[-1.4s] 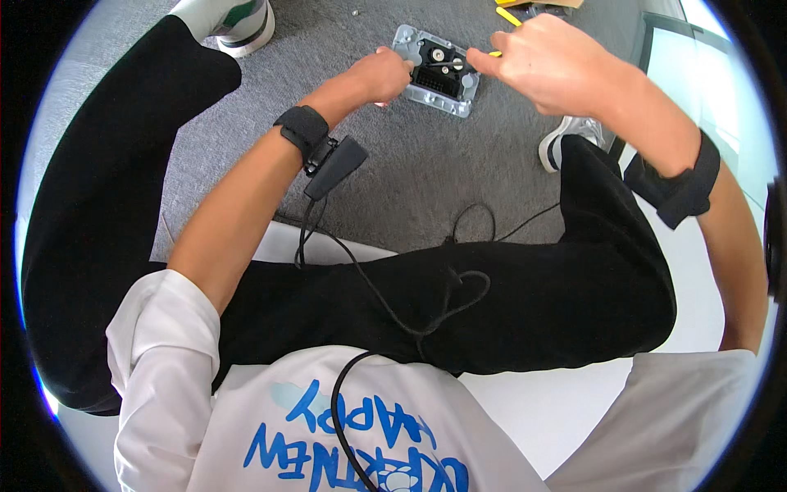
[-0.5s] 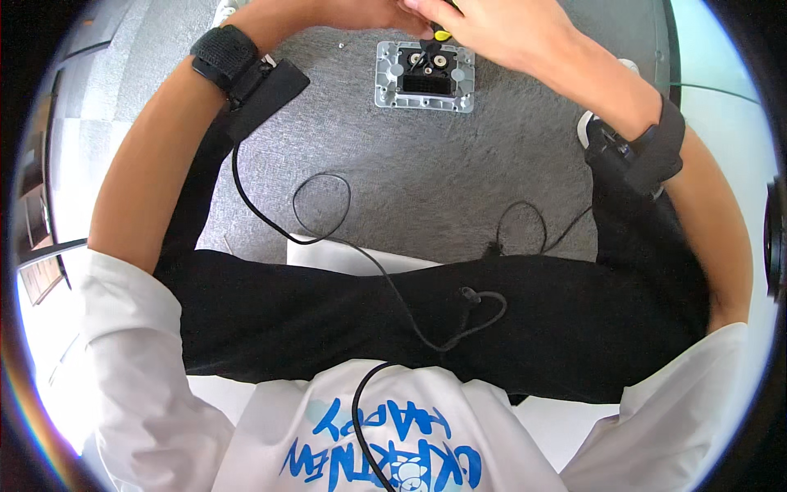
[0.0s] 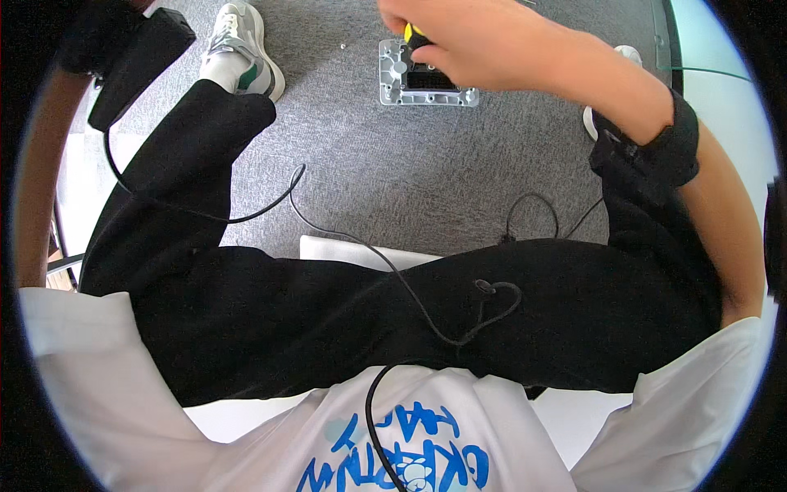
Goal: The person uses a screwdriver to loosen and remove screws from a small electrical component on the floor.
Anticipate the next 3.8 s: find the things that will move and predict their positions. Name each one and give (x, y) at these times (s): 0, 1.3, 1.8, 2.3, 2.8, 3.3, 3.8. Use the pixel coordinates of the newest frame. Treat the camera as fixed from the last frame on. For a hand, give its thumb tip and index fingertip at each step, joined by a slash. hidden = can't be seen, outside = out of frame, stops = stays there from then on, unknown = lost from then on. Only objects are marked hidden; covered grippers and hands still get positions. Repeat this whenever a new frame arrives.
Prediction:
yellow and black screwdriver: (414, 38) (427, 27) (425, 27) (423, 27) (442, 25) (433, 28) (440, 34)
left hand: outside (431, 46)/(452, 9) (424, 35)/outside (403, 47)/(434, 19) (436, 52)/(450, 29) (440, 46)/(464, 23) (445, 44)/(460, 29)
right hand: (420, 50)/(402, 18) (436, 33)/(420, 8) (416, 2)/outside (447, 18)/(406, 5) (456, 23)/outside (409, 5)/outside (446, 2)/outside

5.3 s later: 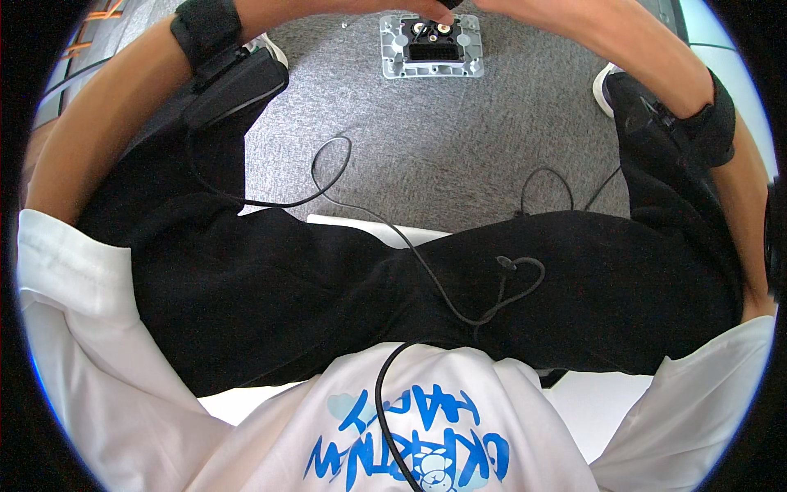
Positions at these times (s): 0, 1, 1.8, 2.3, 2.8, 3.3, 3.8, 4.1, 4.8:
yellow and black screwdriver: (448, 5) (423, 7) (438, 4) (422, 1) (425, 6) (431, 6) (426, 5) (433, 5) (410, 3)
left hand: (441, 23)/(456, 5) (414, 18)/outside (430, 19)/(439, 4) (428, 26)/(446, 8) (417, 24)/(431, 5) (409, 25)/(422, 8) (406, 26)/(418, 7) (434, 22)/outside (407, 24)/(416, 7)

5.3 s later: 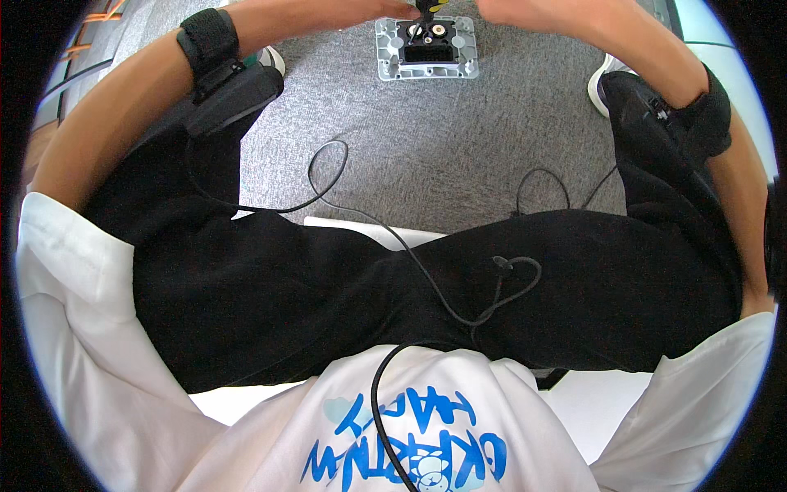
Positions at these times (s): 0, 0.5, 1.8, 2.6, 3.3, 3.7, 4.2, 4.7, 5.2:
yellow and black screwdriver: (429, 6) (429, 7) (428, 3) (416, 9) (425, 10) (430, 5) (432, 5) (424, 7) (497, 7)
left hand: (413, 22)/(423, 3) (416, 20)/(428, 3) (419, 18)/outside (411, 24)/outside (414, 19)/(426, 5) (413, 25)/(421, 10) (421, 26)/(420, 12) (402, 28)/(409, 14) (376, 52)/(406, 32)
right hand: outside outside outside outside outside (445, 6)/(426, 1) outside outside outside

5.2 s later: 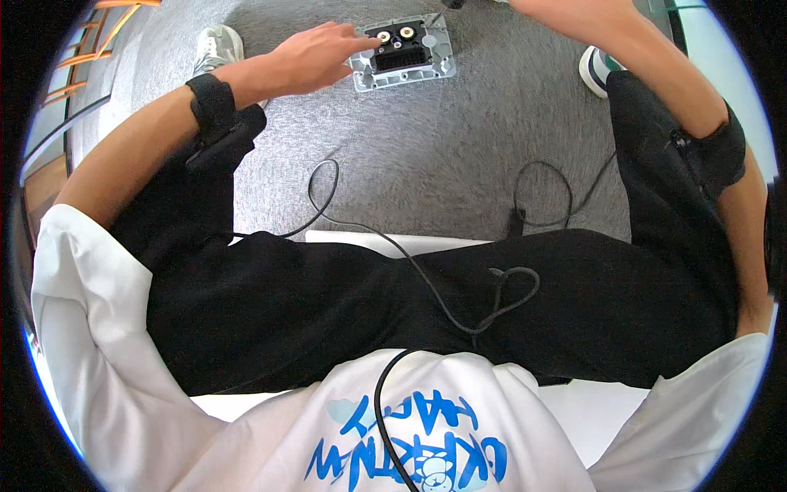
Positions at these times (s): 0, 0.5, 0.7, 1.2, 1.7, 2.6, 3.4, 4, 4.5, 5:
yellow and black screwdriver: (453, 4) hidden hidden hidden hidden hidden (381, 17) (376, 16) stops
left hand: (352, 63)/(379, 38) (345, 66)/(374, 48) (347, 62)/(367, 49) (358, 62)/(364, 55) (351, 66)/(365, 57) (351, 64)/(367, 54) (266, 76)/(268, 74) (267, 43)/(266, 37) (291, 64)/(290, 57) (294, 60)/(295, 50)
right hand: outside (563, 8)/outside (567, 14)/outside (568, 23)/(531, 6) (557, 24)/(522, 6) (536, 20)/(498, 4) outside (369, 13)/outside stops

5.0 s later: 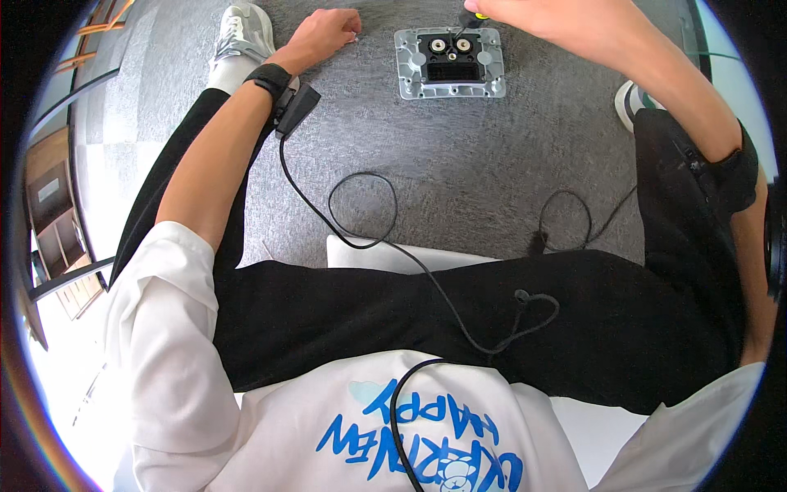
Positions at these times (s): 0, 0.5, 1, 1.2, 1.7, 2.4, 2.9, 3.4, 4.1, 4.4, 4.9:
yellow and black screwdriver: (476, 15) (477, 18) (475, 18) (473, 17) (470, 16) (470, 17) outside outside outside outside outside
silver and black electrical component: (450, 63) (450, 63) (450, 63) (450, 63) (450, 63) (450, 63) (450, 63) (450, 63) (450, 63) (450, 63) (468, 61)
left hand: (351, 36)/(353, 25) (348, 31)/(355, 23) (349, 30)/(353, 21) (344, 30)/(347, 21) (350, 29)/(346, 23) (345, 31)/(350, 23) (351, 12)/(359, 1) (406, 25)/(412, 16) (416, 38)/(423, 27) (417, 39)/(423, 31) (426, 58)/(413, 51)
right hand: (477, 3)/outside (480, 4)/outside (481, 6)/outside (476, 8)/outside (469, 2)/outside (468, 7)/outside outside outside outside outside outside

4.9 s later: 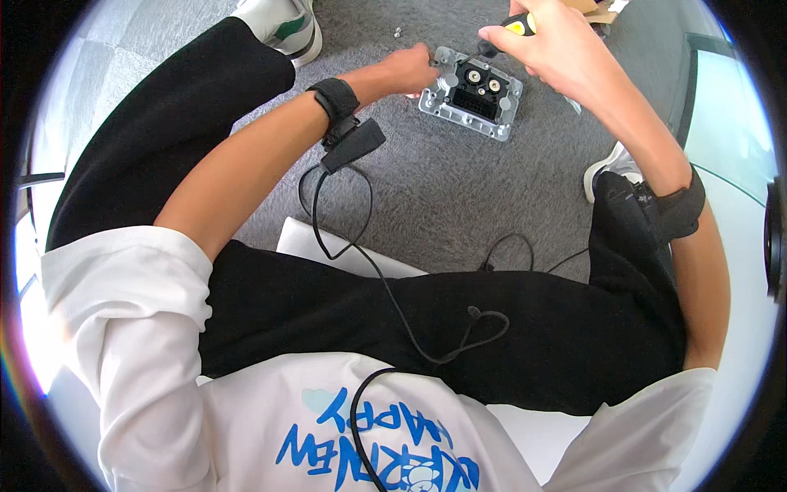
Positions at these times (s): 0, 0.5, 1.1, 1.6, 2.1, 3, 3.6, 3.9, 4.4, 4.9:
yellow and black screwdriver: (512, 32) (507, 32) (509, 37) (511, 55) (521, 47) (510, 42) (491, 31) (504, 46) (509, 43) (514, 40)
silver and black electrical component: (471, 93) (462, 92) (466, 94) (469, 100) (464, 99) (485, 104) stops
left hand: (433, 75)/(419, 63) (429, 72)/(431, 62) (429, 75)/(435, 62) (438, 75)/(449, 59) (434, 69)/(437, 50) (503, 62)/(525, 39) (492, 55)/(518, 38) (510, 49)/(539, 11) (511, 45)/(527, 25) (500, 49)/(526, 40)
right hand: (486, 31)/(523, 30) (492, 32)/(516, 22) (495, 43)/(515, 28) (503, 69)/(497, 43) (517, 44)/(496, 20) (506, 31)/(521, 27) (509, 29)/(527, 34) (527, 36)/(539, 48) (513, 25)/(551, 32) (532, 26)/(549, 22)

